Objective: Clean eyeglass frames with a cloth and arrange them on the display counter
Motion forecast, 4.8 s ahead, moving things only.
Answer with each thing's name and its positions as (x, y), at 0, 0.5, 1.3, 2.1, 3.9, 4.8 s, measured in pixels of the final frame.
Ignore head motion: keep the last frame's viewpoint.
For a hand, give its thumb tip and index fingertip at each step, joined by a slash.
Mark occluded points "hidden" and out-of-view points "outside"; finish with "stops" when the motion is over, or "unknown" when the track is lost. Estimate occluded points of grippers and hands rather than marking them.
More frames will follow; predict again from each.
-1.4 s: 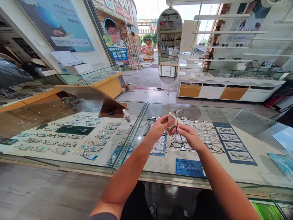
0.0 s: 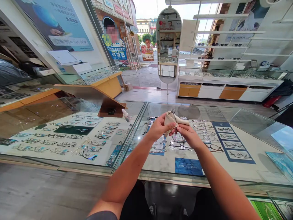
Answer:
beige cleaning cloth: (172, 122) (170, 124) (169, 124) (169, 124) hidden (176, 131)
dark round-rimmed eyeglasses: (176, 125) (174, 126) (174, 126) (174, 127) (182, 117) (181, 118)
left hand: (177, 124)/(173, 120) (173, 118)/(171, 123) (171, 117)/(171, 123) (170, 117)/(171, 124) unknown
right hand: (176, 128)/(172, 134) (174, 130)/(171, 138) (174, 129)/(170, 137) (175, 128)/(171, 135) (184, 120)/(177, 123) (184, 120)/(178, 121)

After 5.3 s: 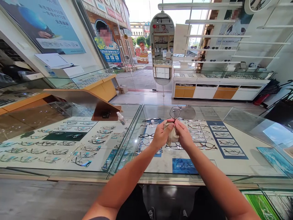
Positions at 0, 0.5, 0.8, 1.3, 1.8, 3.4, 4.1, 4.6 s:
beige cleaning cloth: (171, 133) (176, 131) (172, 135) (173, 134) (176, 133) (164, 133) (154, 162) (110, 151)
dark round-rimmed eyeglasses: (175, 119) (176, 118) (175, 119) (176, 118) (176, 119) (180, 127) (180, 140) (185, 142)
left hand: (173, 124)/(174, 123) (177, 128)/(178, 123) (172, 122)/(174, 123) (175, 126)/(177, 121) (174, 129)/(178, 128) (159, 132)/(166, 129) (142, 155)/(150, 151) (111, 131)/(109, 138)
right hand: (174, 122)/(167, 123) (177, 120)/(172, 121) (173, 123)/(169, 122) (175, 121)/(170, 120) (177, 121)/(173, 121) (180, 130)/(175, 127) (178, 145)/(172, 142) (189, 143)/(181, 148)

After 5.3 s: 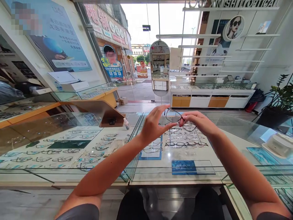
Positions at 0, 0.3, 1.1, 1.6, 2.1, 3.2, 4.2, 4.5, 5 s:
dark round-rimmed eyeglasses: (179, 120) (178, 102) (169, 97) (170, 94) (170, 94) (170, 97) stops
left hand: (176, 125)/(172, 105) (174, 109)/(167, 92) (166, 103)/(155, 92) (164, 100)/(156, 91) (164, 100)/(156, 93) (168, 103)/(157, 96) (165, 102)/(157, 95) (165, 102)/(157, 95) (168, 103)/(157, 97)
right hand: (182, 117)/(181, 126) (185, 100)/(181, 101) (176, 103)/(182, 94) (177, 100)/(182, 90) (178, 99)/(183, 92) (177, 102)/(182, 95) stops

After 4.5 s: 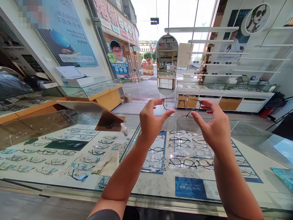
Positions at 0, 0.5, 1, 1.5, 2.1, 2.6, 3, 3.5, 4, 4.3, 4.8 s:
dark round-rimmed eyeglasses: (181, 103) (182, 105) (181, 103) (180, 102) (180, 105) (179, 106) (179, 103) (178, 103) (178, 102) stops
left hand: (175, 111)/(163, 101) (179, 113)/(164, 103) (174, 110)/(162, 101) (173, 109)/(161, 101) (177, 113)/(162, 105) (178, 115)/(164, 105) (172, 111)/(160, 101) (172, 111)/(161, 101) (172, 111)/(158, 99) (169, 109)/(156, 96) (169, 107)/(158, 96)
right hand: (192, 111)/(200, 100) (193, 112)/(199, 101) (194, 111)/(199, 100) (194, 111)/(199, 99) (193, 112)/(197, 101) (192, 113)/(196, 103) (191, 112)/(197, 101) (191, 111)/(197, 101) (192, 110)/(197, 98) (188, 110)/(194, 98) (190, 109)/(194, 97)

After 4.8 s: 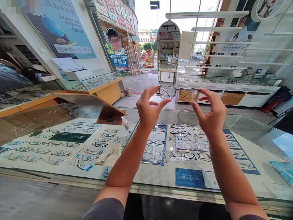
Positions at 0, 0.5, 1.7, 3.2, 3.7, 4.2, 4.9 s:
dark round-rimmed eyeglasses: (179, 93) (181, 94) (179, 120) (175, 126) (177, 130) (177, 125) (173, 123)
left hand: (170, 100)/(158, 87) (175, 103)/(160, 91) (172, 123)/(162, 112) (177, 131)/(172, 119) (178, 133)/(175, 117) (178, 131)/(180, 131) (170, 126)/(169, 128)
right hand: (192, 102)/(197, 89) (195, 102)/(198, 89) (196, 119)/(193, 115) (182, 129)/(181, 130) (181, 131)/(179, 132) (180, 128)/(180, 128) (178, 131)/(177, 135)

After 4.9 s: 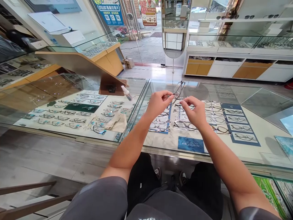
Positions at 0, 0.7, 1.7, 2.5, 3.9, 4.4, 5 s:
dark round-rimmed eyeglasses: (178, 92) (152, 106) hidden (154, 97) stops
thin dark-framed eyeglasses: (160, 98) (160, 98) (161, 98) (185, 88) (180, 89) (166, 80) (184, 93)
left hand: (174, 96)/(173, 98) (156, 108)/(157, 108) (160, 100)/(160, 100) (180, 96)/(178, 98) (178, 95)/(174, 98) (168, 86)/(164, 90) (181, 99)/(181, 100)
right hand: (183, 101)/(182, 106) (190, 97)/(202, 107) (189, 98)/(201, 108) (185, 99)/(186, 103) (192, 96)/(195, 90) (191, 97)/(190, 98) (177, 105)/(177, 98)

